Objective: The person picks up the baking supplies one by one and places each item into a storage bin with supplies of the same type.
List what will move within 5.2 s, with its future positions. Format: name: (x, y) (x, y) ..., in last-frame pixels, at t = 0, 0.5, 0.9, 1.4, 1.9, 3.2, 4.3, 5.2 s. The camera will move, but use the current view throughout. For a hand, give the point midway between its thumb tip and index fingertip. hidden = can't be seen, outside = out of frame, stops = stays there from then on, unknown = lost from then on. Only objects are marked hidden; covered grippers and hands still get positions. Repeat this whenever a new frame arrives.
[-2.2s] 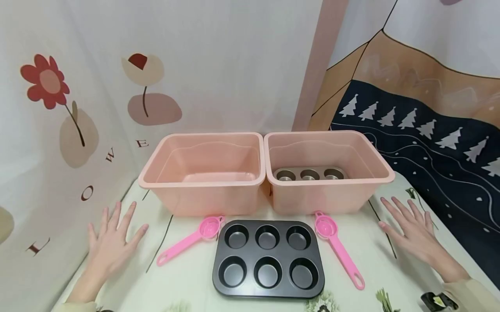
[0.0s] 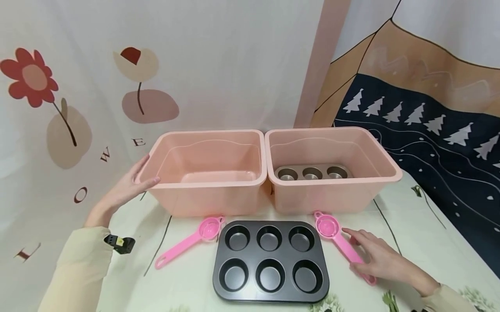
pink plastic egg separator: (343, 244) (344, 236) (344, 233) (345, 232) (340, 227) (312, 225) (288, 222) (269, 218)
right hand: (338, 249) (346, 244) (351, 242) (352, 238) (347, 234) (317, 228) (295, 224) (276, 219)

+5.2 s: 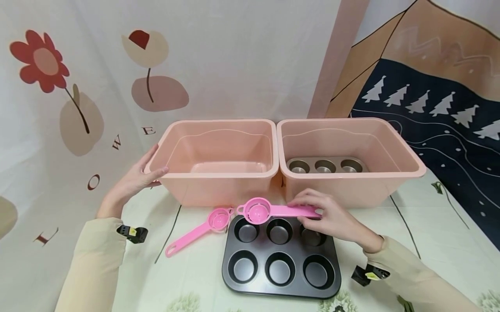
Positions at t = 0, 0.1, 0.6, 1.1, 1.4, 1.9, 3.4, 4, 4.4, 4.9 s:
pink plastic egg separator: (280, 211) (277, 210) (273, 198) (266, 179) (259, 172) (249, 163) (225, 155) (221, 149) (216, 140) (211, 128)
right hand: (288, 213) (285, 212) (282, 199) (274, 182) (268, 173) (256, 163) (231, 152) (225, 147) (220, 136) (213, 121)

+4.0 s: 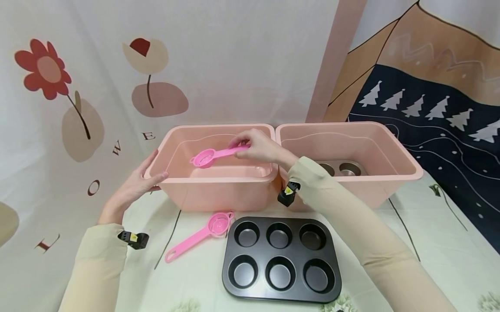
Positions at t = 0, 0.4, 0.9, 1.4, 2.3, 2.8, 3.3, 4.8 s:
pink plastic egg separator: (221, 153) (216, 144) (211, 132) (215, 133) (217, 148) (223, 162) (231, 170) (242, 175)
right hand: (225, 151) (220, 140) (213, 125) (217, 127) (216, 140) (217, 155) (219, 162) (207, 142)

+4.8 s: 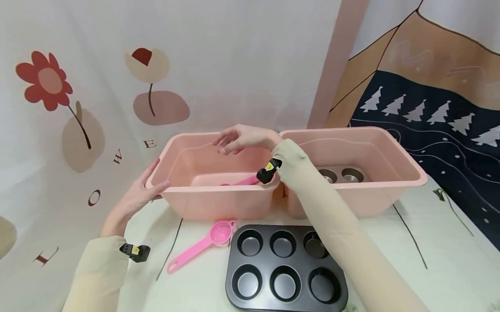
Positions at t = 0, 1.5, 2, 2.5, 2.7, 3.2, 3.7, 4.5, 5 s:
pink plastic egg separator: (203, 245) (203, 245) (203, 245) (203, 245) (203, 245) (203, 245) (203, 245) (199, 246) (196, 254)
right hand: (209, 149) (208, 196) (206, 213) (204, 229) (202, 232) (201, 236) (202, 235) (204, 237) (207, 245)

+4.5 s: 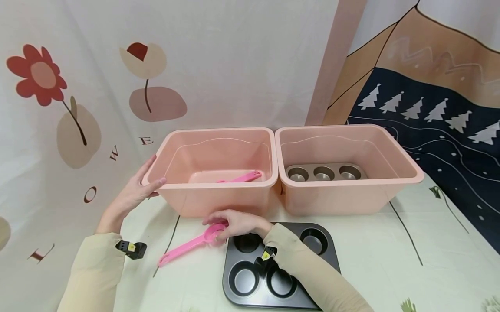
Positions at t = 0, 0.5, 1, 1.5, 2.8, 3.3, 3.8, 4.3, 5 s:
pink plastic egg separator: (196, 243) (194, 250) (191, 255) (192, 253) (209, 238) (213, 233) (213, 230) (216, 221) (219, 210)
right hand: (202, 234) (204, 242) (203, 250) (204, 249) (220, 232) (226, 227) (227, 223) (229, 216) (235, 204)

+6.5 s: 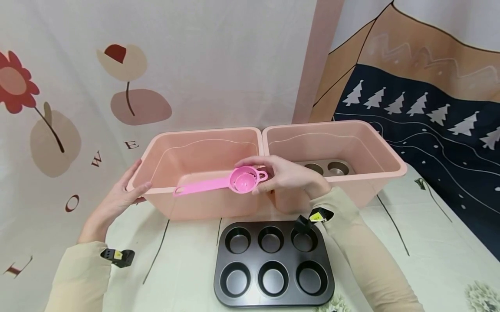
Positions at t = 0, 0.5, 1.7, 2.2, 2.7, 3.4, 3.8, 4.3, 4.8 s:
pink plastic egg separator: (220, 184) (223, 171) (214, 161) (217, 151) (210, 147) (205, 134) (198, 134) (200, 145) (202, 153)
right hand: (237, 181) (238, 170) (228, 157) (227, 146) (219, 142) (212, 130) (205, 131) (206, 141) (209, 147)

